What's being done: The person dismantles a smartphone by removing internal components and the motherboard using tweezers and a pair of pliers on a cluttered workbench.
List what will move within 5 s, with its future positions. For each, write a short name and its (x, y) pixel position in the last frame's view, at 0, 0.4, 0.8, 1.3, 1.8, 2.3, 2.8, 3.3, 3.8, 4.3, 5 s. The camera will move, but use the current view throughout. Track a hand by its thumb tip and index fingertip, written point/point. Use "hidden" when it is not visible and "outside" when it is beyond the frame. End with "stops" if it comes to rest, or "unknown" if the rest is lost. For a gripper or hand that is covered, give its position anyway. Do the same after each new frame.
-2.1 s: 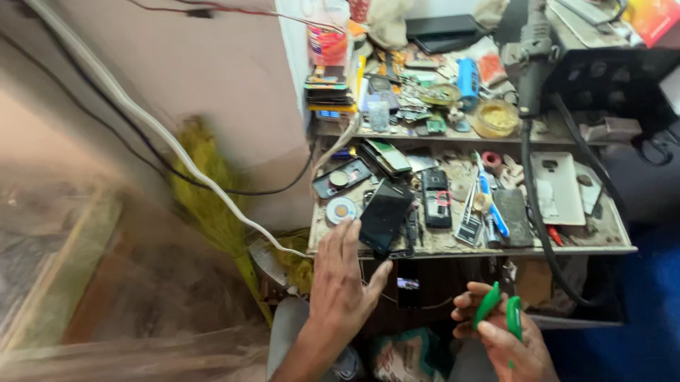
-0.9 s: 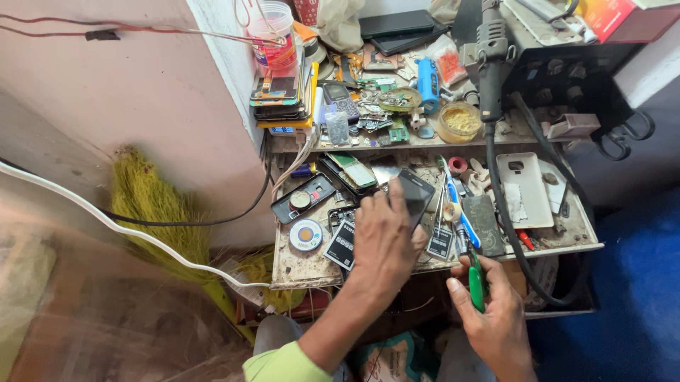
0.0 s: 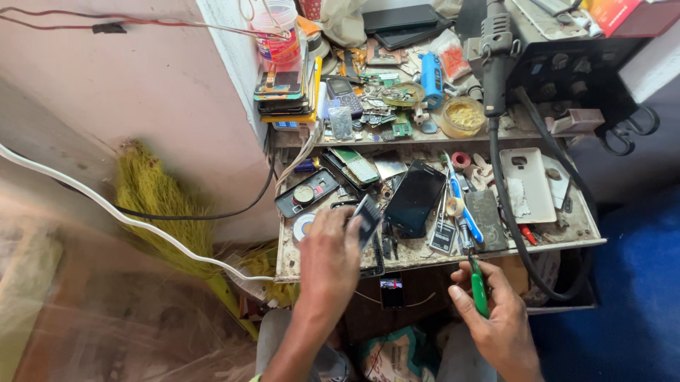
green-handled cutting pliers: (477, 282) (483, 286) (420, 291) (462, 264) (455, 275) (388, 289) (386, 290) (413, 246) (409, 229) (413, 219) (425, 230)
black plastic phone midframe: (363, 242) (363, 242) (354, 241) (371, 278) (379, 277) (364, 285) (369, 289) (341, 271) (323, 239) stops
black Samsung battery: (365, 220) (430, 209) stops
left hand: (358, 222)/(354, 213) (370, 211)/(363, 207) (356, 276)/(364, 291) (343, 302)/(344, 308) (362, 276)/(350, 244) (351, 274)/(349, 249) (360, 284)/(359, 254) (318, 254)/(309, 234) (330, 218)/(325, 195) (369, 214)/(369, 208) (328, 236)/(328, 228)
right hand: (455, 290)/(465, 266) (461, 293)/(471, 271) (404, 302)/(405, 282) (435, 273)/(442, 259) (433, 276)/(444, 263) (380, 300)/(394, 265) (378, 304)/(392, 267) (403, 259)/(420, 230) (403, 243)/(416, 213) (413, 232)/(421, 206) (420, 248)/(433, 212)

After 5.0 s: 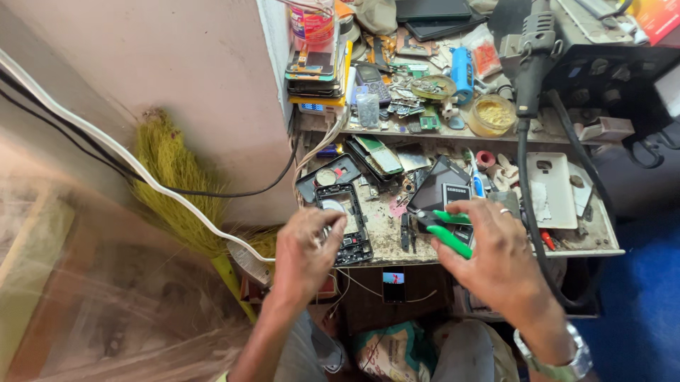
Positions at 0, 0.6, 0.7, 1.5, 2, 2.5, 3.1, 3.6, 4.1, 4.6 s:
green-handled cutting pliers: (443, 226) (426, 261) (427, 266) (412, 252) (421, 283) (383, 281) (382, 281) (391, 272) (383, 280) (380, 278)
black plastic phone midframe: (344, 225) (344, 225) (344, 225) (362, 262) (377, 283) (377, 280) (374, 280) (380, 298) (373, 281) (370, 284)
left hand: (343, 224)/(343, 217) (327, 226)/(329, 241) (310, 233)/(299, 253) (353, 268)/(342, 280) (352, 269)/(351, 251) (359, 276)/(358, 256) (358, 274)/(357, 255) (354, 275)/(360, 259) (357, 274)/(355, 253) (354, 275)/(355, 255)
right hand: (437, 244)/(453, 209) (421, 275)/(439, 238) (414, 279)/(431, 245) (390, 263)/(393, 248) (408, 292)/(424, 257) (377, 291)/(391, 265) (373, 286)/(384, 264) (387, 283)/(390, 258) (374, 288)/(390, 266) (374, 285)/(381, 264)

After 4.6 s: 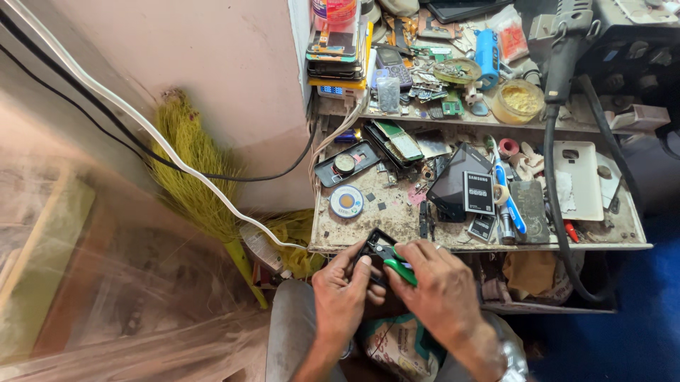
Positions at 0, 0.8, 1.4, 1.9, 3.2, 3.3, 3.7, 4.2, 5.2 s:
black plastic phone midframe: (388, 268) (389, 267) (399, 292) (388, 269) (388, 272) (389, 271) (386, 269) (398, 292) (389, 282)

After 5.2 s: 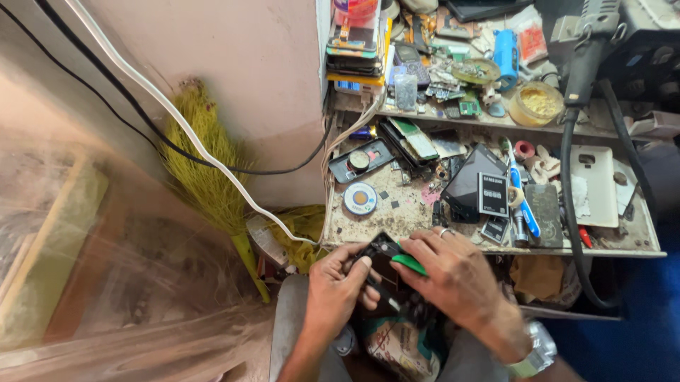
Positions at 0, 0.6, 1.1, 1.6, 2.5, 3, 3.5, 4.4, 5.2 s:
green-handled cutting pliers: (406, 260) (407, 264) (398, 260) (423, 252) (401, 269) (400, 269) (399, 267) (403, 263) (399, 258)
black plastic phone midframe: (396, 281) (391, 268) (390, 262) (406, 295) (396, 260) (394, 259) (393, 260) (388, 264) (386, 273)
right hand: (397, 266)/(405, 245) (394, 268)/(410, 248) (389, 269)/(405, 249) (412, 267)/(415, 241) (389, 274)/(407, 255) (388, 272)/(406, 256) (387, 272)/(403, 253) (390, 271)/(409, 252) (387, 265)/(399, 245)

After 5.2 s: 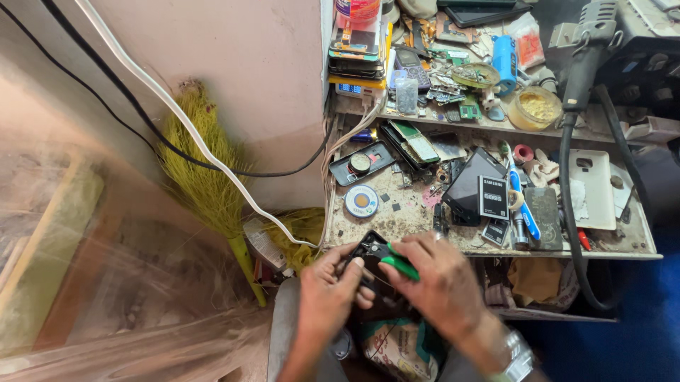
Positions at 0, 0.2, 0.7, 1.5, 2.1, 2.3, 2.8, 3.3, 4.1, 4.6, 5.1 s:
green-handled cutting pliers: (396, 260) (409, 251) (389, 263) (395, 257) (394, 260) (389, 262) (389, 259) (399, 259) (389, 265) (417, 250) (403, 357)
black plastic phone midframe: (382, 276) (391, 294) (378, 264) (382, 277) (378, 267) (377, 264) (378, 272) (377, 271) (381, 262) (374, 315) (337, 266)
left hand: (362, 261)/(365, 245) (355, 264)/(367, 254) (356, 258)/(355, 238) (358, 258)/(363, 241) (354, 256)/(356, 240) (353, 256)/(354, 239) (356, 258)/(359, 242) (353, 256)/(357, 239) (358, 259)/(356, 240) (343, 275)/(356, 264) (294, 250)/(303, 237)
right hand: (384, 267)/(396, 247) (399, 265)/(400, 241) (378, 271)/(396, 254) (385, 265)/(396, 246) (385, 268)/(399, 247) (377, 269)/(394, 250) (377, 268)/(387, 246) (388, 268)/(401, 246) (377, 269)/(393, 249) (405, 263)/(406, 236) (406, 370)/(403, 342)

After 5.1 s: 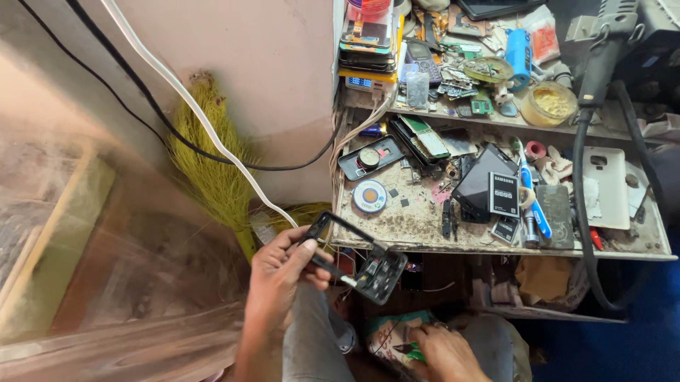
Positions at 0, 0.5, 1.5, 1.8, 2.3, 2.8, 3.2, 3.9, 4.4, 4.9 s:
green-handled cutting pliers: (414, 351) (543, 253) (563, 189) (571, 191) stops
black plastic phone midframe: (353, 258) (399, 224) (406, 215) stops
smartphone body with black screen and exposed motherboard: (484, 181) (484, 181) (484, 181) (484, 181) (485, 173) (514, 180) (497, 221) (444, 255) (443, 264) (441, 265)
black Samsung battery: (504, 194) (504, 194) (504, 194) (504, 194) (509, 188) (517, 193) stops
left hand: (310, 241)/(318, 229) (365, 223)/(357, 202) (394, 213)/(377, 193) (484, 197)/(465, 171) (487, 179)/(469, 165) (489, 211)/(495, 189) (493, 258)/(483, 213) (451, 247)/(464, 238) (451, 257)/(460, 249) (435, 248)/(459, 246)
right hand: (416, 363)/(413, 336) (522, 258)/(545, 237) (563, 209)/(579, 201) (524, 237)/(536, 221) (505, 221)/(509, 190) (522, 225)/(521, 208) (496, 232)/(488, 243) (475, 241)/(479, 229) (474, 247)/(483, 242) (479, 246)/(479, 231)

